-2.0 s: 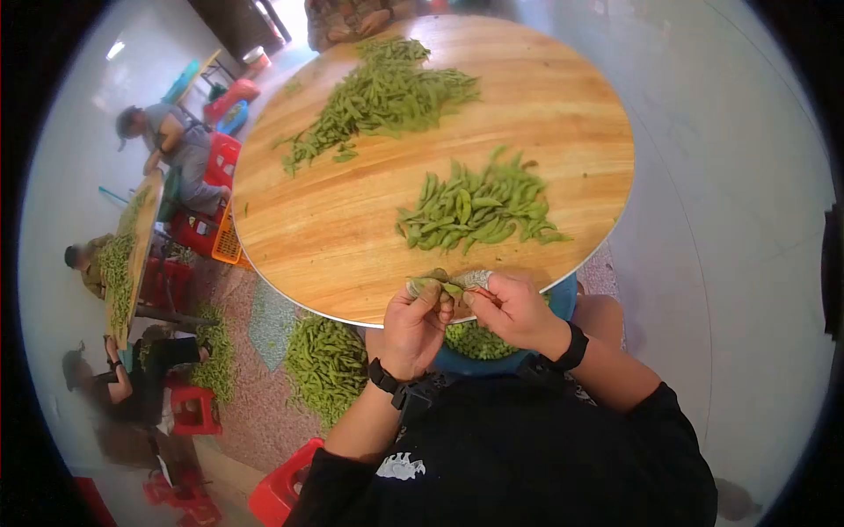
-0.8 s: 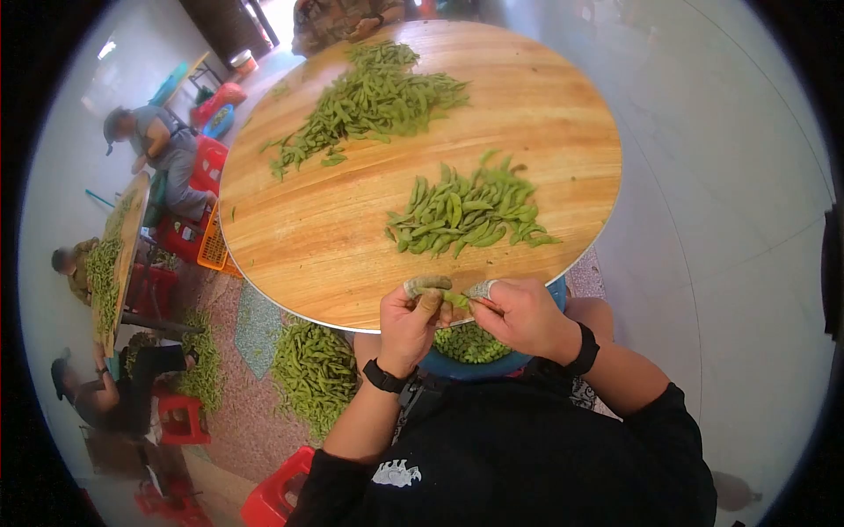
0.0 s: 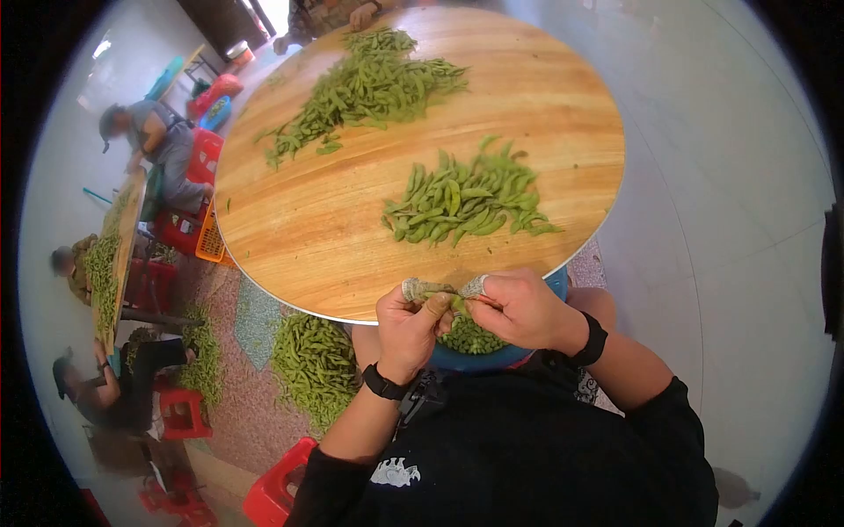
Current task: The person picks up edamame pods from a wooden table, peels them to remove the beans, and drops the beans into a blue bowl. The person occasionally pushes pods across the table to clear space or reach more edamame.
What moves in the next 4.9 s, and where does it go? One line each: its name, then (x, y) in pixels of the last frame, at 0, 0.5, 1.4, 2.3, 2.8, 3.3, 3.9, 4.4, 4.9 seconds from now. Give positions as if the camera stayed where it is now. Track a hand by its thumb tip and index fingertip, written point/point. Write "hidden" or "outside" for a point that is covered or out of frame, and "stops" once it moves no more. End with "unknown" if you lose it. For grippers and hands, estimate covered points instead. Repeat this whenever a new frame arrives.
small red peeling blade: (485, 300) (491, 303) (506, 306) (527, 284) (509, 299) (517, 300) (513, 297) (516, 303) (514, 308)
green edamame pod: (450, 300) (463, 296) (468, 314) hidden hidden hidden hidden hidden hidden
green edamame pod: (542, 228) (542, 228) (542, 228) (488, 279) (472, 285) (475, 287) (481, 296) (478, 297) (480, 313)
left hand: (442, 295)/(444, 289) (460, 295)/(461, 285) (452, 322)/(458, 307) (481, 284)/(491, 276) (458, 280)/(470, 276) (462, 283)/(472, 278) (472, 300)/(483, 288) (463, 288)/(466, 282) (469, 302)/(469, 298)
right hand: (473, 302)/(483, 303) (483, 299)/(494, 300) (486, 313)/(509, 304) (512, 287)/(527, 287) (500, 305)/(517, 309) (506, 306)/(527, 311) (501, 312)/(517, 318) (504, 305)/(513, 304) (498, 317)/(516, 319)

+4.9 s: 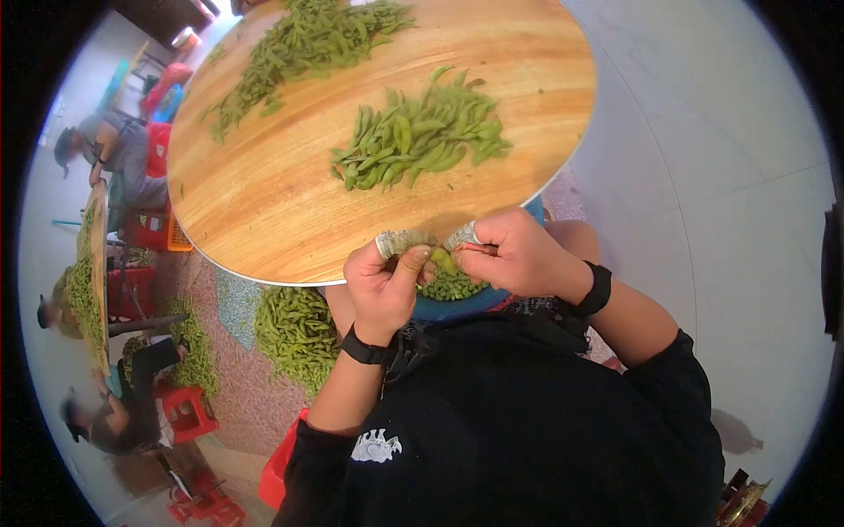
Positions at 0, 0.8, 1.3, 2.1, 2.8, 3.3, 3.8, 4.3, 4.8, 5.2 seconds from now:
small red peeling blade: (479, 248) (467, 240) (456, 263) (466, 236) (457, 248) (457, 244) (457, 240) (457, 235) (464, 239) (475, 247)
green edamame pod: (439, 258) (432, 252) (436, 268) (424, 254) (397, 274) hidden hidden hidden hidden hidden
green edamame pod: hidden hidden hidden hidden hidden hidden (430, 195) (408, 218) (416, 228) (425, 251)
left hand: (424, 246)/(423, 241) (426, 253)/(431, 240) (426, 259)/(428, 249) (402, 246)/(404, 239) (366, 264)/(366, 253) (269, 276)/(256, 254) (420, 199)/(432, 192) (391, 217)/(401, 206) (406, 228)/(410, 220) (427, 253)/(431, 238)
right hand: (461, 260)/(483, 260) (457, 262)/(466, 260) (454, 263)/(447, 249) (442, 256)/(451, 248) (438, 271)/(439, 263) (432, 123)/(439, 112) (454, 168)/(477, 158) (446, 241)/(474, 246) (455, 239)/(480, 247) (455, 241)/(466, 260)

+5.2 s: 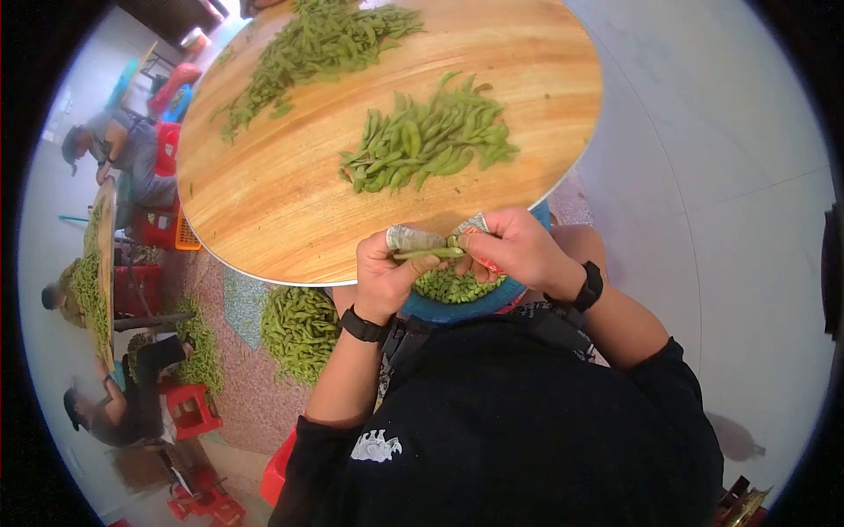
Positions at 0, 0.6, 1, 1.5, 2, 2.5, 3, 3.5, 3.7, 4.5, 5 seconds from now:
small red peeling blade: (480, 250) (483, 242) (482, 247) (478, 242) (463, 236) (462, 246) (486, 181) (510, 117) (501, 168) (466, 228) (476, 238)
green edamame pod: (431, 253) (438, 239) (440, 245) (446, 247) (431, 248) (420, 259) (298, 311) hidden hidden hidden hidden
green edamame pod: hidden hidden hidden hidden hidden hidden hidden (495, 149) (444, 173) (411, 211) (419, 226)
left hand: (433, 256)/(437, 241) (427, 235)/(424, 224) (436, 243)/(432, 233) (440, 241)/(437, 233) (420, 247)/(427, 235) (429, 263)/(429, 248) (316, 303)/(314, 296) (376, 253)/(371, 226) (439, 202)/(440, 180) (413, 208)/(421, 207) (425, 223)/(431, 227)
right hand: (460, 244)/(471, 263) (467, 249)/(477, 244) (470, 252)/(481, 251) (464, 254)/(480, 255) (450, 249)/(467, 242) (440, 261)/(450, 255) (499, 229)/(512, 221) (512, 125)/(521, 121) (484, 153)/(483, 153) (454, 232)/(472, 233) (456, 226)/(463, 245)

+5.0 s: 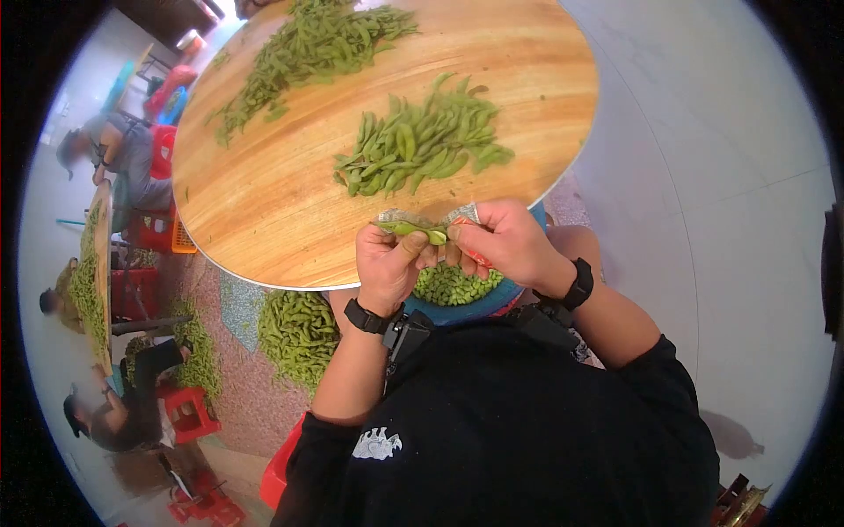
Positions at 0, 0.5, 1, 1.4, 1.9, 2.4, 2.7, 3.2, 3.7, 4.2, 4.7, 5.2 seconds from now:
small red peeling blade: (471, 242) (477, 233) (467, 236) (469, 228) (457, 229) (454, 243) (463, 234) (457, 259) (453, 232) (448, 200) (468, 224) (464, 234)
green edamame pod: (414, 231) (432, 223) (437, 238) (441, 245) (442, 260) (424, 254) (426, 256) (424, 273) hidden hidden hidden hidden
green edamame pod: hidden hidden hidden hidden hidden hidden hidden hidden hidden (409, 205) (414, 213) (421, 242)
left hand: (420, 227)/(426, 232) (437, 229)/(438, 223) (441, 252)/(438, 262) (441, 249)/(447, 247) (432, 263)/(437, 254) (421, 260)/(423, 250) (410, 257)/(412, 243) (406, 267)/(408, 254) (277, 341)/(267, 324) (401, 212)/(407, 194) (388, 207)/(395, 197) (394, 235)/(399, 217)
right hand: (451, 230)/(458, 249) (461, 229)/(473, 239) (455, 246)/(486, 235) (464, 241)/(481, 236) (448, 240)/(464, 231) (433, 263)/(469, 250) (442, 255)/(461, 247) (445, 274)/(462, 265) (463, 184)/(470, 180) (439, 213)/(464, 205) (454, 233)/(478, 238) (450, 242)/(477, 263)

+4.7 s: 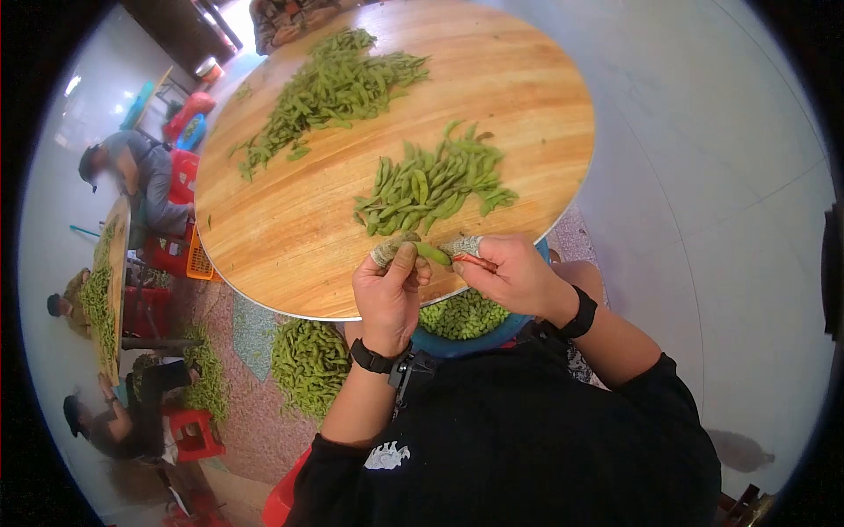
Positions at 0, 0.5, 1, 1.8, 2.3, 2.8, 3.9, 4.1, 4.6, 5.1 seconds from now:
small red peeling blade: (475, 261) (471, 269) (484, 264) (481, 281) (474, 282) hidden hidden (482, 233) (486, 266) (493, 289)
green edamame pod: (429, 252) (434, 277) (449, 278) (448, 284) (450, 299) (391, 292) hidden hidden hidden hidden
green edamame pod: hidden hidden hidden hidden hidden hidden (484, 198) (442, 249) (444, 263) (455, 296)
left hand: (406, 246)/(412, 238) (411, 271)/(415, 255) (443, 277)/(446, 262) (435, 280)/(443, 274) (443, 291)/(441, 288) (377, 289)/(387, 274) (441, 251)/(444, 247) (440, 246)/(441, 242) (436, 259)/(440, 252) (457, 296)/(456, 288)
right hand: (462, 269)/(483, 273) (459, 277)/(482, 295) (475, 272)/(495, 273) (460, 293)/(471, 276) (455, 300)/(454, 292) (485, 293)/(492, 288) (491, 201)/(504, 198) (465, 250)/(468, 236) (473, 274)/(493, 279) (475, 288)/(486, 304)

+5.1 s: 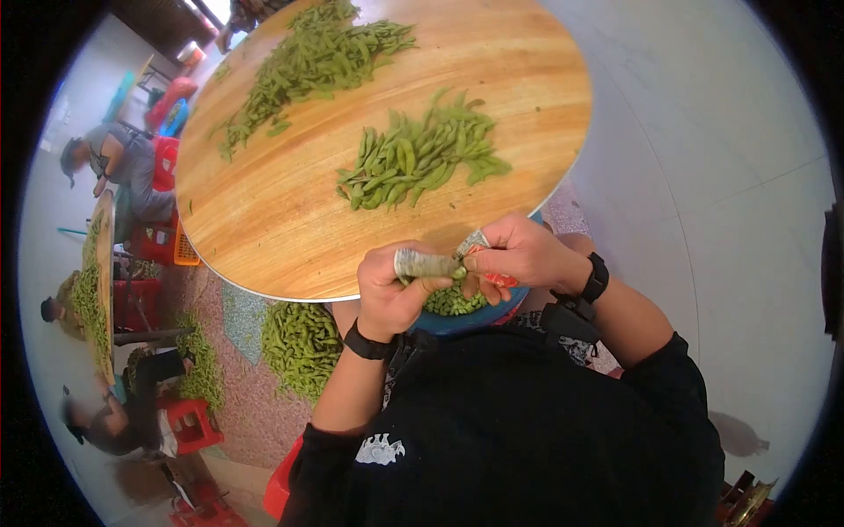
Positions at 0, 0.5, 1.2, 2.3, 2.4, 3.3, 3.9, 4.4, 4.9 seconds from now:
small red peeling blade: (488, 266) (477, 243) (469, 245) hidden hidden (470, 244) (462, 252) (470, 267) (473, 254)
green edamame pod: (446, 274) (434, 247) (436, 262) hidden hidden hidden hidden hidden hidden
green edamame pod: hidden hidden hidden hidden (471, 163) (417, 241) (420, 242) (426, 268) (427, 259)
left hand: (448, 274)/(447, 265) (439, 255)/(434, 243) (434, 252)/(434, 256) (299, 310)/(277, 290) (351, 280)/(340, 257) (408, 235)/(418, 228) (402, 239)/(410, 236) (415, 267)/(422, 254) (433, 262)/(429, 246)
right hand: (468, 265)/(480, 282) (457, 248)/(469, 258) (452, 264)/(461, 256) (474, 164)/(481, 161) (478, 170)/(490, 163) (458, 247)/(477, 255) (451, 257)/(468, 257) (452, 272)/(463, 287) (461, 260)/(478, 261)

